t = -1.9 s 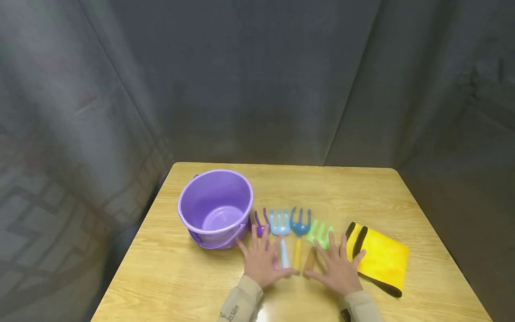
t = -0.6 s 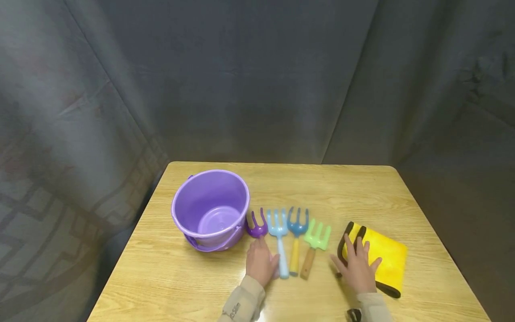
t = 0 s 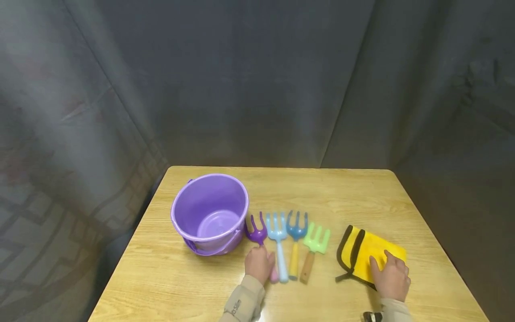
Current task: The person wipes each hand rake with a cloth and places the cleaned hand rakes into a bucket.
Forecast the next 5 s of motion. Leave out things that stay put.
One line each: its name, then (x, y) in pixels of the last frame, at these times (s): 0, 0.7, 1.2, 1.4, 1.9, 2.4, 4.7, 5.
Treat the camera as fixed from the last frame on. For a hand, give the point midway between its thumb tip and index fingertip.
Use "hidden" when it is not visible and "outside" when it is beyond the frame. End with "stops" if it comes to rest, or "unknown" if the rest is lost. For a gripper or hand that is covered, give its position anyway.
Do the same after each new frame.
purple hand rake with pink handle: (260, 241) (260, 241) (260, 241) (260, 241) (260, 241) (259, 243) (293, 241) (295, 242)
yellow cloth with dark trim: (372, 257) (372, 257) (373, 260) (372, 259) (372, 260) (373, 262) (367, 243) (360, 240)
left hand: (272, 259) (272, 262) (270, 259) (270, 258) (269, 260) (265, 262) (290, 260) (293, 261)
right hand: (386, 259) (407, 275) (405, 277) (403, 277) (398, 276) (393, 268) (378, 246) (370, 244)

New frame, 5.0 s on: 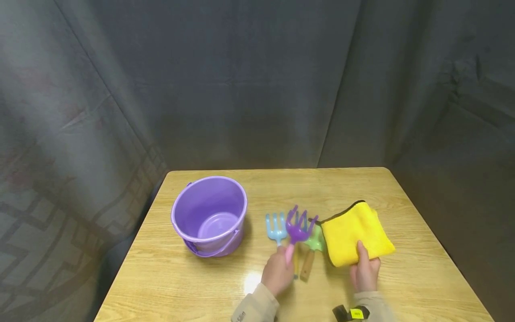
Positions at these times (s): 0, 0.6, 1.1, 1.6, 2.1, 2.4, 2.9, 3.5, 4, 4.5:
purple hand rake with pink handle: (295, 240) (297, 242) (296, 256) (299, 256) (303, 253) (304, 251) (306, 253) (305, 257) (302, 254) (298, 246)
yellow cloth with dark trim: (356, 234) (330, 229) (310, 227) (312, 227) (317, 224) (319, 225) (321, 227) (331, 232) (348, 234) (351, 238)
left hand: (293, 259) (297, 262) (302, 266) (304, 270) (306, 271) (307, 271) (306, 275) (301, 278) (300, 274) (297, 267)
right hand: (367, 239) (328, 250) (307, 248) (309, 245) (315, 240) (318, 237) (327, 233) (345, 236) (369, 235) (367, 235)

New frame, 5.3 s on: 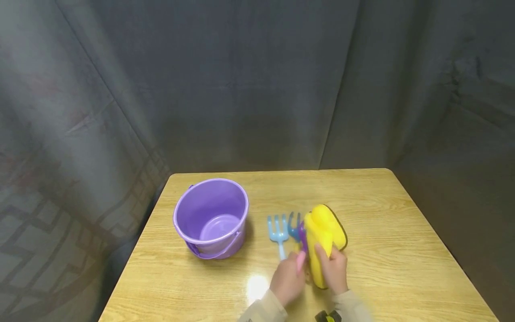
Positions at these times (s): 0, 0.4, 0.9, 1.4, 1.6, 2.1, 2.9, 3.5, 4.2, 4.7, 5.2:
purple hand rake with pink handle: (304, 248) (302, 255) (304, 253) (304, 251) (305, 251) (305, 252) (302, 251) (299, 250) (302, 251) (302, 250) (294, 259)
yellow cloth with dark trim: (323, 239) (319, 229) (319, 227) (323, 230) (323, 231) (322, 233) (340, 230) (361, 232) (346, 231) (323, 227) (316, 233)
right hand: (320, 251) (309, 245) (314, 237) (320, 234) (322, 233) (329, 234) (359, 233) (381, 232) (358, 238) (325, 245) (302, 250)

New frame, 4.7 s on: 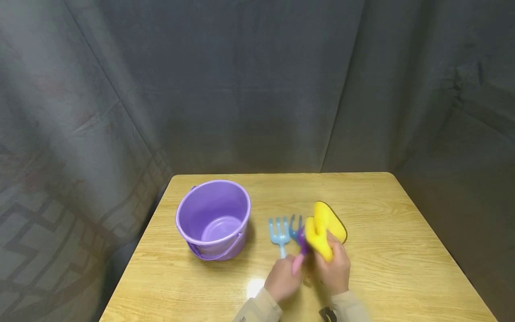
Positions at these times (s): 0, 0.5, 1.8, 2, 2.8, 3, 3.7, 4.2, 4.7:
purple hand rake with pink handle: (303, 251) (295, 261) (308, 257) (311, 258) (309, 259) (309, 259) (298, 242) (300, 234) (305, 232)
yellow cloth with dark trim: (324, 229) (318, 234) (330, 231) (334, 234) (328, 239) (328, 238) (341, 235) (330, 235) (320, 242)
left hand: (304, 274) (302, 269) (310, 277) (310, 279) (308, 278) (308, 276) (298, 259) (300, 253) (305, 253)
right hand: (326, 247) (304, 251) (320, 239) (325, 238) (337, 234) (339, 236) (362, 227) (348, 227) (334, 228)

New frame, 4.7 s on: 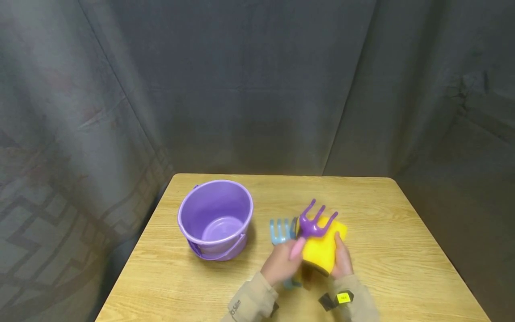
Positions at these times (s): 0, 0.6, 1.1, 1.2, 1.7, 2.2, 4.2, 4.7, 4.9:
yellow cloth with dark trim: (321, 245) (314, 241) (315, 242) (315, 241) (321, 235) (327, 232) hidden hidden hidden
left hand: (307, 255) (308, 259) (308, 262) (308, 263) (308, 267) (308, 264) (307, 259) (308, 264) (309, 265)
right hand: (336, 231) (334, 228) (337, 228) (337, 227) (340, 224) (345, 225) unknown

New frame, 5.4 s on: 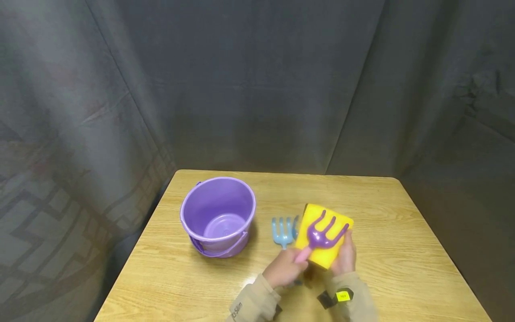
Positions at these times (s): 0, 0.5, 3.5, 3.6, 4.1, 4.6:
yellow cloth with dark trim: (323, 234) (332, 232) hidden hidden (327, 244) (330, 244)

